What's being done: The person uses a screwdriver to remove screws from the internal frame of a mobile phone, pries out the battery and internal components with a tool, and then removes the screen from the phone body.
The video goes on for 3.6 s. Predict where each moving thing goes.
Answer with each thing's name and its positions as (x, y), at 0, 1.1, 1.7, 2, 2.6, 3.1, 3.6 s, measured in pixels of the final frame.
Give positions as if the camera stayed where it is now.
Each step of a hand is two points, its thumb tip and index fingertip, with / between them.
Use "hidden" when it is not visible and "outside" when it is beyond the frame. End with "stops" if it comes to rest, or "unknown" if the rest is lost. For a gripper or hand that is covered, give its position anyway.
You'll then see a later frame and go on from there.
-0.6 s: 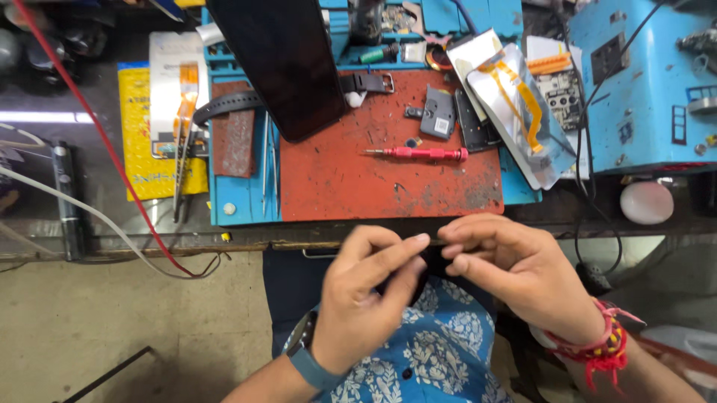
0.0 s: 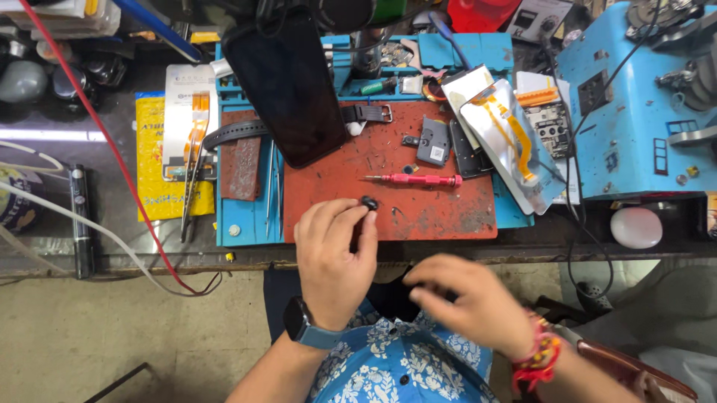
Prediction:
blue and white glue tube: hidden hidden (539, 227) (540, 234) (615, 302) (477, 309) (470, 316)
left hand: (370, 217)/(364, 206) (364, 220)/(362, 200) (364, 226)/(349, 191) (353, 232)/(338, 201) (447, 332)/(444, 281) (468, 351)/(473, 305) (440, 343)/(457, 301)
right hand: (416, 298)/(410, 281) (560, 226)/(555, 203) (543, 266)/(549, 249) (542, 270)/(542, 248) (652, 311)/(651, 294) (502, 312)/(483, 285) (500, 320)/(479, 298)

